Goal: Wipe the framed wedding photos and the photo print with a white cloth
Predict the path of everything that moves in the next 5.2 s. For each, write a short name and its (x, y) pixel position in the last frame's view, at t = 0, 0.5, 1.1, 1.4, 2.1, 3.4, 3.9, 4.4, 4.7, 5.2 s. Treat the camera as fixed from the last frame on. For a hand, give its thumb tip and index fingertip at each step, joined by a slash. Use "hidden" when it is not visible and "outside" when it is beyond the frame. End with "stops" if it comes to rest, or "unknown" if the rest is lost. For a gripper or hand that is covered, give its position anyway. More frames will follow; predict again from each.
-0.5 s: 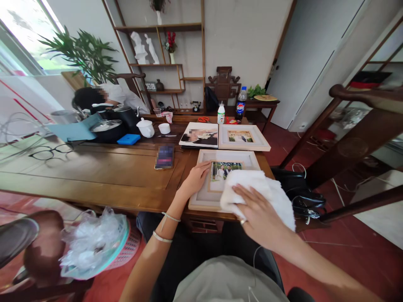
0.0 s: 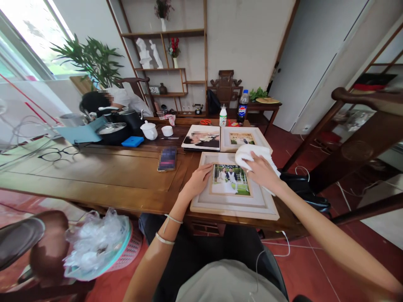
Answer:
white cloth: (256, 160) (228, 152) (254, 160) (248, 195) (245, 165) (243, 198) (245, 159) (239, 193) (249, 157) (238, 182)
right hand: (249, 169)/(240, 161) (225, 165)/(215, 161) (248, 173)/(239, 167) (249, 217)/(232, 211) (236, 178)/(227, 175) (234, 225)/(222, 213) (233, 168)/(227, 160) (239, 216)/(224, 206) (248, 174)/(234, 163) (232, 201)/(217, 194)

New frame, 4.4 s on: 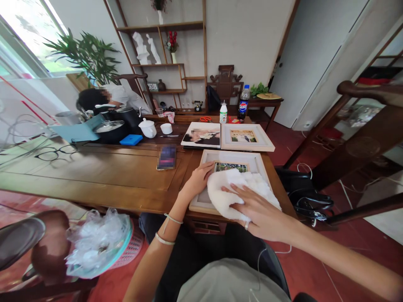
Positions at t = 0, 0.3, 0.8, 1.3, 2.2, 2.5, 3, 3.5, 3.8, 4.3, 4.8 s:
white cloth: (241, 192) (251, 155) (240, 181) (265, 193) (264, 181) (257, 154) (259, 203) (247, 148) (220, 151) (253, 154) (253, 187)
right hand: (242, 216)/(225, 206) (250, 172)/(235, 161) (234, 200)/(219, 193) (257, 219)/(241, 206) (268, 200)/(253, 192) (254, 169)/(243, 160) (269, 229)/(244, 216) (246, 162)/(235, 150) (224, 165)/(211, 162) (266, 169)/(252, 168) (262, 209)/(238, 194)

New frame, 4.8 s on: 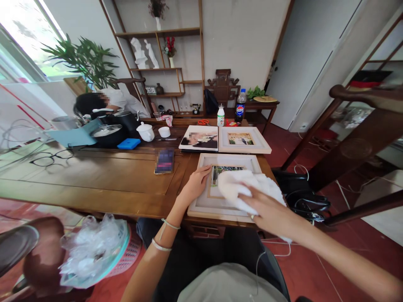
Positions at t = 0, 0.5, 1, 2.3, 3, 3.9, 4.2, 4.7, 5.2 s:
white cloth: (250, 190) (246, 163) (251, 170) (247, 156) (248, 190) (234, 199) (251, 163) (239, 189) (248, 163)
right hand: (259, 212)/(235, 197) (245, 178)/(230, 171) (275, 188)/(253, 173) (236, 167)/(232, 160) (238, 205)/(227, 195) (238, 229)/(217, 216) (251, 177)/(235, 169) (239, 211)/(218, 201) (246, 180)/(231, 171)

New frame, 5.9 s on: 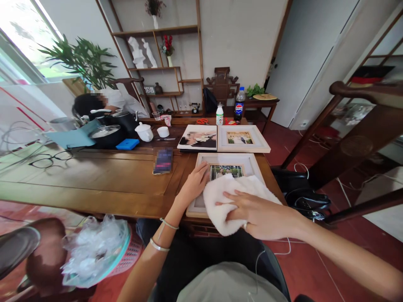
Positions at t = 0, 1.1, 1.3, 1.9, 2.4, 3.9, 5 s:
white cloth: (238, 201) (249, 185) (250, 156) (236, 200) (224, 152) (247, 154) (247, 164)
right hand: (247, 221)/(226, 226) (251, 206)/(229, 199) (250, 170)/(235, 163) (235, 230)/(215, 220) (228, 165)/(214, 160) (255, 171)/(240, 166) (242, 180)/(229, 173)

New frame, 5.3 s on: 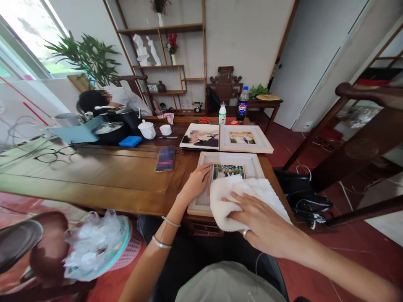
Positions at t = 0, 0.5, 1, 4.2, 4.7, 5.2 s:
white cloth: (245, 201) (239, 156) (226, 197) (263, 197) stops
framed garden wedding photo: (230, 182) (233, 183) (230, 180) (251, 129) (258, 123) (253, 128)
left hand: (208, 173)/(214, 166) (199, 169)/(205, 158) (197, 167)/(197, 161) (232, 125)/(230, 126) (229, 122)/(233, 125) (234, 150)/(236, 149)
right hand: (251, 231)/(223, 218) (232, 168)/(221, 159) (234, 219)/(212, 218) (267, 132)/(267, 132) unknown

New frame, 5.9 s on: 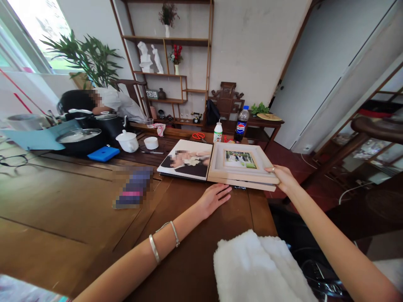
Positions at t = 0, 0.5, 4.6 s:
white cloth: (259, 269) (259, 269) (284, 274)
framed garden wedding photo: (241, 161) (240, 163) (238, 171)
close-up wedding couple photo print: (186, 159) (186, 159) (197, 266)
left hand: (225, 186)/(223, 186) (223, 179)/(224, 185) (162, 199)/(167, 206)
right hand: (263, 169)/(263, 166) (265, 169)/(267, 170) outside

